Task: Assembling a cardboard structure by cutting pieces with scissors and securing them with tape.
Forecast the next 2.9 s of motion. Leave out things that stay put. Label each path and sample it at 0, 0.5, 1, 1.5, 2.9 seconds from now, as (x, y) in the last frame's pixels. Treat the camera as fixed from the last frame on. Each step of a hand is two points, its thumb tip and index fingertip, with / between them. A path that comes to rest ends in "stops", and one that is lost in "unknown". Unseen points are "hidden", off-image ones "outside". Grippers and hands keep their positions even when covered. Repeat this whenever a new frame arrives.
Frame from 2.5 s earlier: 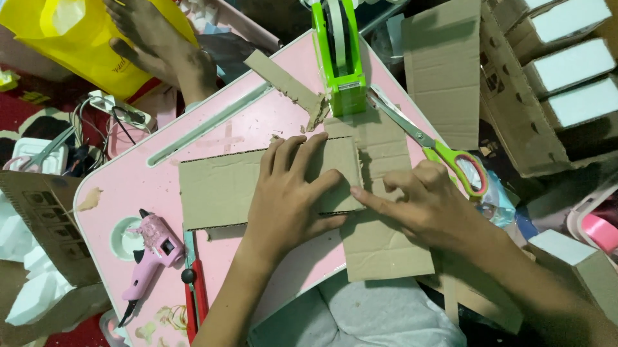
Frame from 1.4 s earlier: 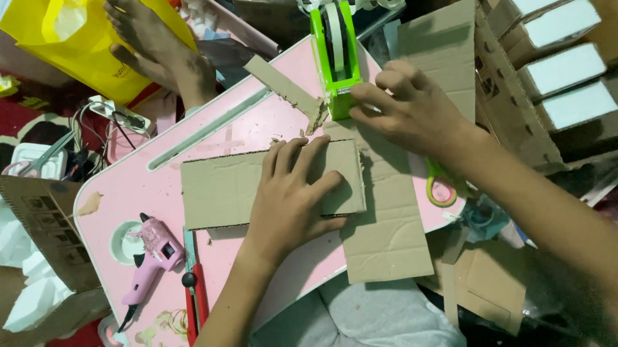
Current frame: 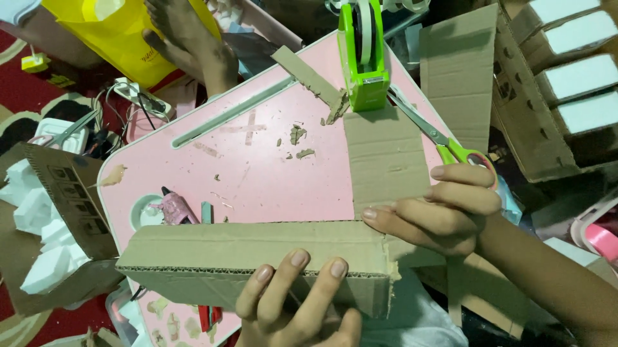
long cardboard box with white foam end: (261, 264) (211, 309) outside (267, 296) (107, 330)
green-handled scissors: (444, 143) (444, 143) (444, 143) (444, 143) (412, 215)
left hand: (320, 312)/(347, 312) outside outside/(106, 281) outside/(147, 243) (203, 303)/(192, 244)
right hand: (375, 218)/(368, 214) (370, 277)/(328, 257) (239, 250)/(263, 179) outside/(228, 239) (385, 236)/(380, 214)

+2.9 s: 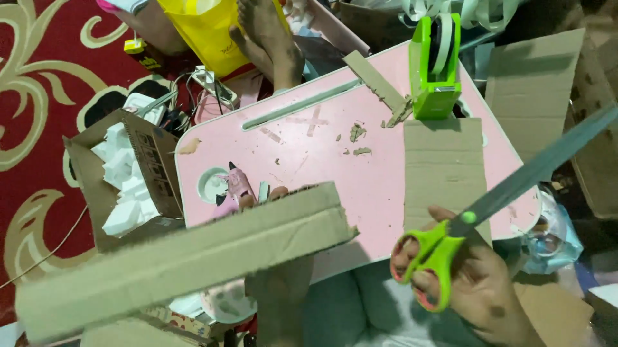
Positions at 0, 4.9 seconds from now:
green-handled scissors: (464, 222) (347, 239)
right hand: (433, 237)/(429, 216) (336, 276)/(341, 239)

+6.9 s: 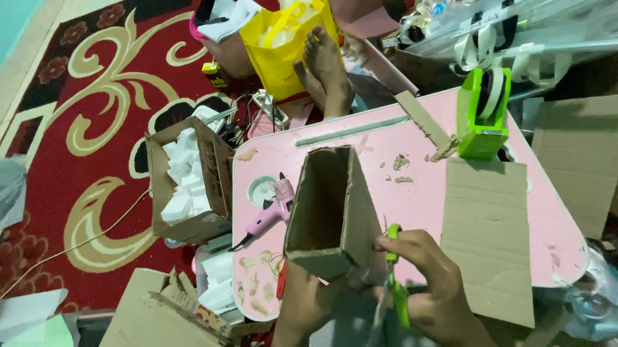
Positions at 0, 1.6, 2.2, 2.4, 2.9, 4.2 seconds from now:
long cardboard box with white foam end: (333, 217) (342, 231) (292, 244) (290, 248) (302, 256) (335, 283)
green-handled scissors: (391, 275) (499, 207) (416, 267) (406, 276) (401, 275) (422, 280)
left hand: (362, 281)/(360, 265) (363, 247)/(296, 210) (330, 266)/(331, 252) (315, 247)/(337, 250) (345, 255)/(352, 254) (336, 338)/(351, 249)
right hand: (374, 288)/(384, 243) (503, 266)/(500, 174) (408, 308)/(411, 265) (403, 313)/(402, 270) (403, 307)/(389, 277) (408, 317)/(419, 274)

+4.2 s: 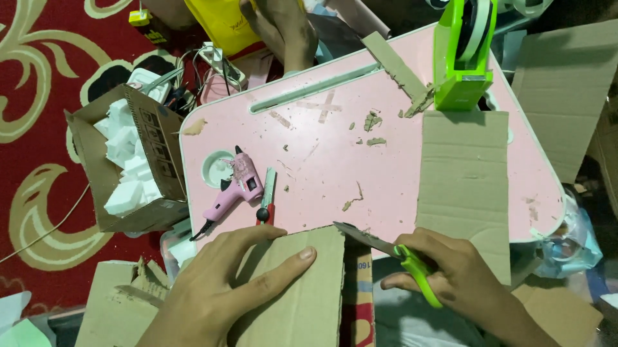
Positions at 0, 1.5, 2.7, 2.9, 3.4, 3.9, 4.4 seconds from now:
long cardboard box with white foam end: (295, 294) (306, 280) (180, 257) (197, 248) (230, 231) (336, 205) (346, 230)
green-handled scissors: (401, 254) (410, 242) (414, 197) (375, 248) (449, 193) (428, 172) (410, 176)
left hand: outside/(314, 245) outside/(318, 228) (261, 292)/(245, 216) (250, 223)/(254, 195) (325, 243)/(349, 227) (348, 311)/(401, 295) (305, 252)/(272, 187)
right hand: (387, 293)/(397, 249) (394, 280)/(406, 238) (421, 247)/(413, 195) (376, 316)/(380, 242) (413, 245)/(441, 191) (397, 240)/(383, 184) (392, 214)/(391, 198)

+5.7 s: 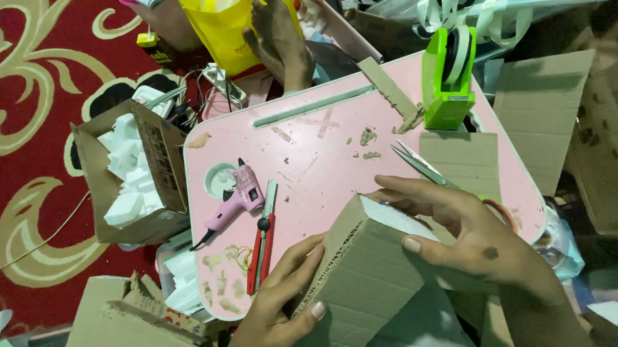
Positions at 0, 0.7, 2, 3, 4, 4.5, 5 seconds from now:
long cardboard box with white foam end: (367, 275) (371, 289) (409, 191) (437, 168) (437, 168) (439, 175) (430, 172)
green-handled scissors: (454, 189) (454, 189) (491, 188) (535, 179) stops
left hand: (321, 302)/(325, 243) (339, 316)/(323, 233) (432, 236)/(430, 173) (470, 79)/(453, 72) (468, 216)/(449, 204) (450, 226)/(425, 221) (448, 229)/(418, 227)
right hand: (404, 241)/(379, 179) (415, 309)/(390, 232) (513, 250)/(536, 203) (496, 126)/(506, 93) (489, 109)/(486, 96) (477, 240)/(495, 154) (466, 235)/(482, 153)

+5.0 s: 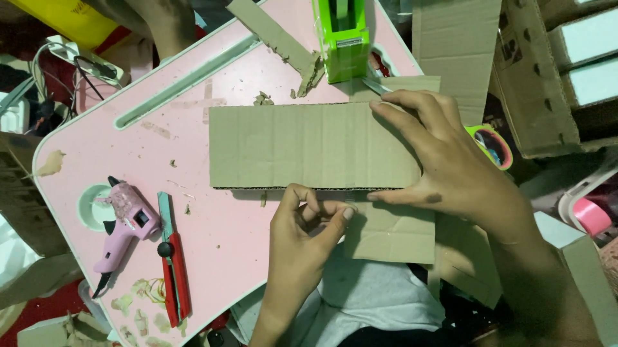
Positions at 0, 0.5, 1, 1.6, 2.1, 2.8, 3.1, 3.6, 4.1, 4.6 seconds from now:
long cardboard box with white foam end: (315, 147) (312, 148) (308, 146) (305, 144) (300, 143) (295, 140) (296, 139) (311, 134) (303, 131) (302, 106)
left hand: (349, 209)/(316, 215) (347, 208)/(315, 218) (344, 193)/(315, 212) (338, 195)/(317, 211) (336, 191)/(314, 210) (331, 185)/(317, 207) (328, 192)/(303, 211) (314, 186)/(311, 80) (318, 182)/(304, 77) (318, 146)/(304, 73)
right hand: (374, 205)/(373, 105) (372, 204)/(371, 105) (366, 203)/(364, 113) (346, 192)/(365, 107) (346, 192)/(363, 111) (344, 191)/(360, 107) (335, 194)/(351, 109) (351, 190)/(365, 86) (341, 197)/(364, 77) (368, 125)/(388, 57)

